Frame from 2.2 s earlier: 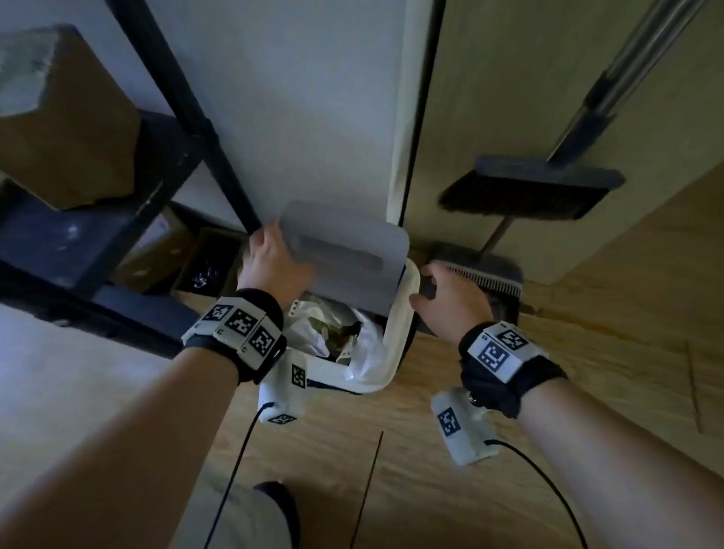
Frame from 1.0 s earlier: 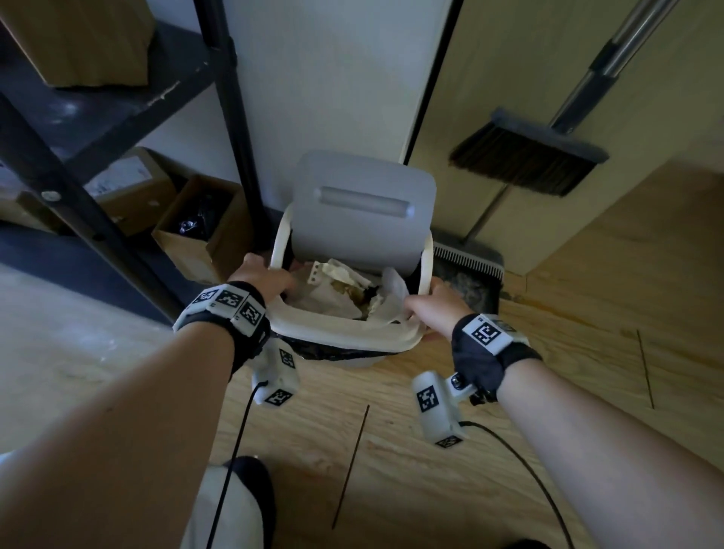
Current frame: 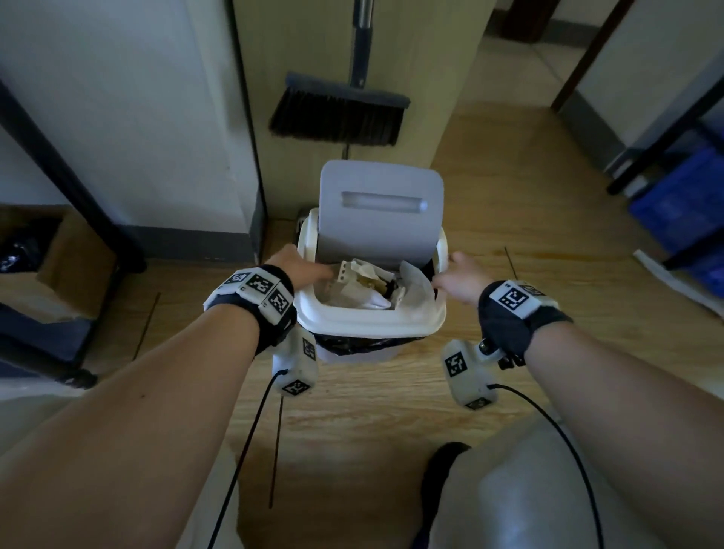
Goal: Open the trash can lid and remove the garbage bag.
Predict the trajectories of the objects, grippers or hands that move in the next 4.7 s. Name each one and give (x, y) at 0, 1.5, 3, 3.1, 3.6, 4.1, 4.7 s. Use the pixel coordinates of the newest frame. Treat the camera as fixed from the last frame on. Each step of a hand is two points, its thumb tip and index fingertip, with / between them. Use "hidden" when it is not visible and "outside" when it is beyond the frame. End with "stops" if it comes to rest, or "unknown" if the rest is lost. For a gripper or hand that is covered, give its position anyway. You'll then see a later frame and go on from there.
grey swing lid with white frame: (377, 243) (374, 230) (369, 221) (364, 216) (362, 215) (399, 173) (565, 280)
grey plastic trash can: (368, 334) (329, 319) (368, 318) stops
black garbage bag with paper waste: (371, 290) (351, 297) (374, 290) stops
left hand: (333, 273)/(307, 266) (292, 286)/(295, 283) (306, 265)/(304, 270) (303, 260)/(304, 262) (303, 247)/(290, 226) (346, 208)/(329, 193) (502, 291)/(484, 271)
right hand: (435, 280)/(440, 264) (298, 255)/(306, 271) (432, 213)/(447, 209) (417, 242)/(451, 206) (399, 251)/(443, 224) (450, 196)/(468, 202) (627, 330)/(623, 334)

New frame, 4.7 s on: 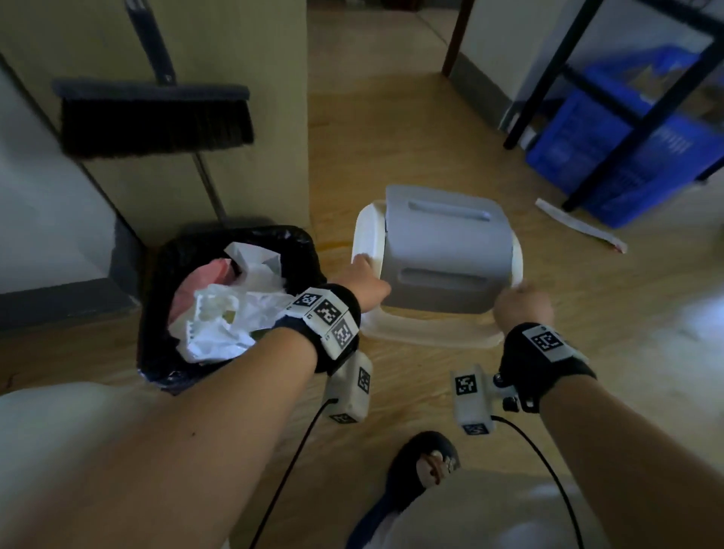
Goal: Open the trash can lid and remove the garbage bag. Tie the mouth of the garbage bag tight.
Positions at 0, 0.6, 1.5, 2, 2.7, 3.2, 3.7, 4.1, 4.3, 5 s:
grey swing lid with white frame: (441, 260) (409, 317) (369, 364) stops
black garbage bag with paper waste: (230, 303) (230, 303) (230, 303) (230, 303) (228, 304) (204, 324) (203, 322) (217, 318) (225, 317) (227, 323)
left hand: (384, 286)/(368, 265) (380, 322)/(359, 312) (282, 245)/(286, 236) (127, 291)/(135, 296) (139, 333)/(129, 350) (96, 376)/(107, 379) (93, 321)/(78, 329) (144, 282)/(147, 286) (174, 272)/(177, 280) (188, 281)/(199, 280)
right hand: (512, 296)/(513, 299) (456, 346)/(452, 343) (355, 255)/(358, 264) (336, 264)/(335, 277) (310, 269)/(310, 285) (288, 287)/(301, 297) (294, 288)/(304, 296) (302, 305)/(305, 307) (301, 307)/(302, 306) (297, 304)/(293, 304)

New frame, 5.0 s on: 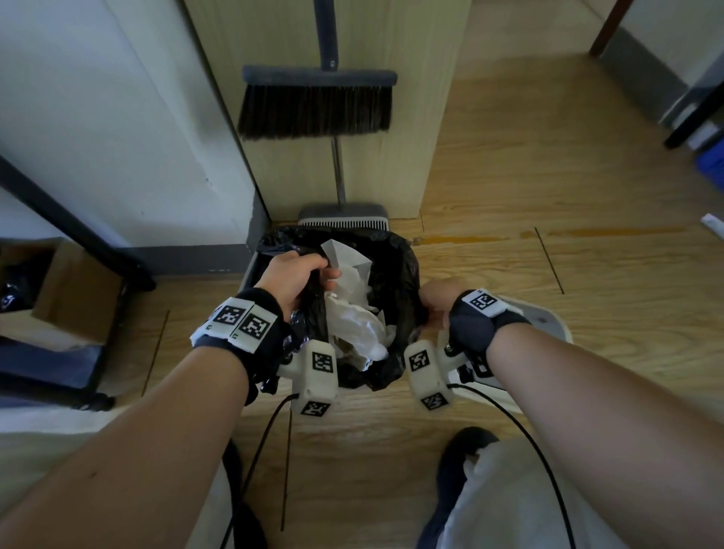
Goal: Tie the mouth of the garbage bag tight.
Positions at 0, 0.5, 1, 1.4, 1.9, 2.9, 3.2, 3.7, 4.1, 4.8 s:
black garbage bag with paper waste: (351, 306) (353, 301) (349, 299) (347, 302) (353, 305) (356, 297) (353, 290) (358, 291) (348, 288) (343, 287)
left hand: (324, 260)/(331, 260) (306, 265)/(307, 270) (320, 266)/(327, 272) (327, 270)/(336, 272) (322, 269)/(330, 271) (278, 265)/(277, 272) (259, 243)/(259, 252) (306, 306)/(308, 314) (278, 256)/(283, 279) (262, 148)/(257, 148)
right hand: (412, 298)/(410, 297) (420, 284)/(420, 284) (411, 299)/(429, 277) (397, 286)/(390, 294) (425, 253)/(411, 241) (430, 259)/(423, 254) (436, 233)/(427, 233) (409, 315)/(411, 321) (437, 258)/(429, 261) (381, 161)/(358, 140)

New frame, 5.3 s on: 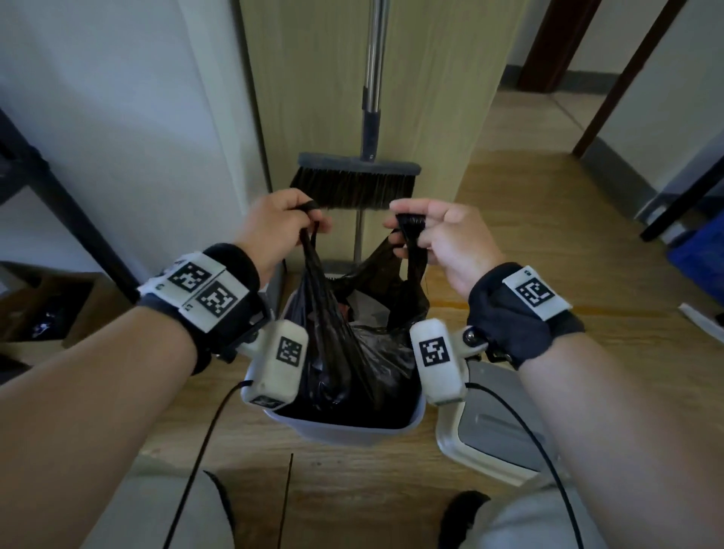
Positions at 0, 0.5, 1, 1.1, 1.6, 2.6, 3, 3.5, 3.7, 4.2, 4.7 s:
black garbage bag with paper waste: (356, 340) (359, 341) (358, 345) (358, 349) (359, 347) (345, 358) (333, 359) (329, 358) (332, 361) (343, 354) (345, 353)
left hand: (307, 220)/(322, 217) (337, 224)/(352, 221) (369, 260)/(373, 221) (380, 278)/(386, 245) (346, 250)/(343, 262) (344, 267)/(350, 273) (327, 255)/(331, 269) (305, 257)/(305, 262) (315, 272)/(320, 286) (325, 254)/(332, 262) (266, 291)/(269, 302)
right hand: (423, 246)/(390, 213) (401, 204)/(398, 202) (391, 229)/(368, 204) (380, 232)/(361, 208) (412, 217)/(401, 207) (348, 249)/(348, 259) (351, 234)/(348, 243) (321, 302)/(313, 298) (340, 278)/(337, 267) (327, 262)/(340, 279) (416, 300)/(414, 305)

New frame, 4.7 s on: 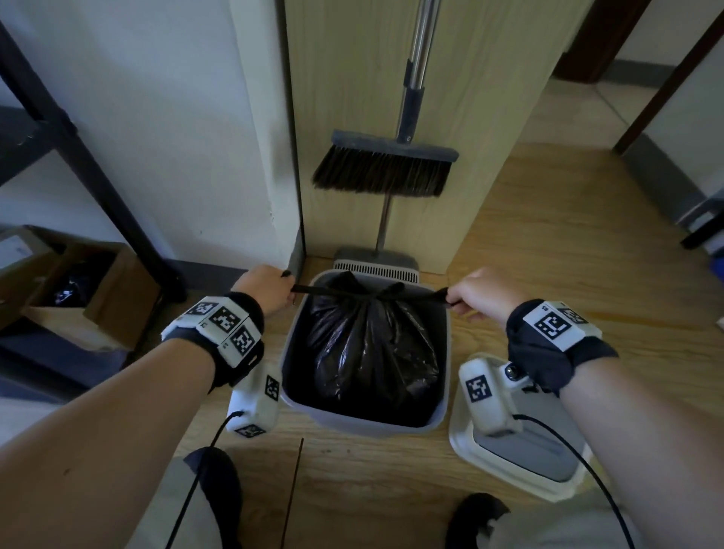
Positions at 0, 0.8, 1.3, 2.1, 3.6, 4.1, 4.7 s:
black garbage bag with paper waste: (368, 345) (374, 358) (383, 356) (388, 361) (364, 358) (368, 359) (368, 363)
left hand: (290, 274)/(292, 286) (325, 270)/(322, 288) (368, 258)/(383, 249) (393, 275)/(388, 294) (357, 264)/(351, 269) (369, 281)/(363, 297) (367, 291)/(365, 288)
right hand: (447, 296)/(445, 300) (454, 298)/(457, 303) (486, 242)/(483, 251) (416, 260)/(417, 255) (352, 301)/(364, 298) (383, 293)/(383, 285) (380, 305)/(380, 301)

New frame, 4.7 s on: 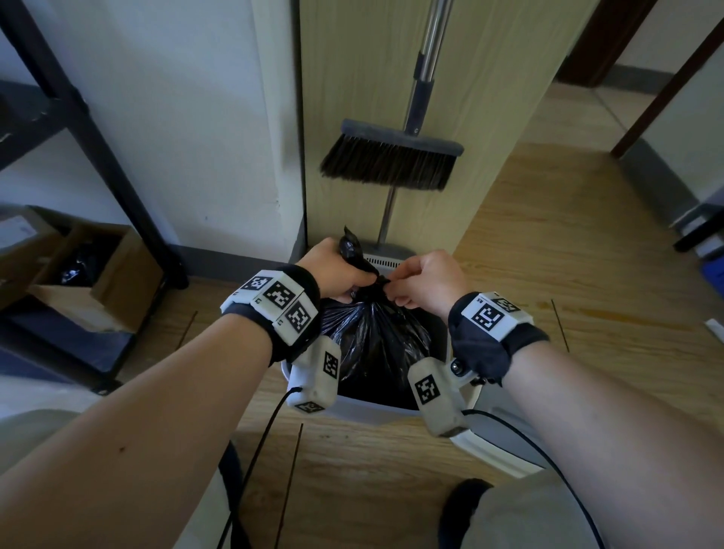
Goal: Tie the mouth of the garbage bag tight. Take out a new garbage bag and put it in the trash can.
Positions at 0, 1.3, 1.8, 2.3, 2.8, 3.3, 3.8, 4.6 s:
black garbage bag with paper waste: (373, 345) (356, 344) (377, 315) (495, 181) (521, 159) (482, 235) (481, 260) (501, 232)
left hand: (374, 276)/(372, 273) (346, 286)/(342, 273) (363, 236)/(366, 224) (462, 124)/(458, 109) (487, 156)/(491, 139) (464, 228)/(462, 218) (450, 261)/(450, 248) (328, 208)/(325, 192)
right hand: (386, 290)/(386, 286) (380, 297)/(370, 293) (402, 217)/(392, 205) (532, 26)/(509, 12) (548, 83)/(531, 76) (495, 195)/(487, 188) (467, 270)/(465, 241) (366, 207)/(355, 209)

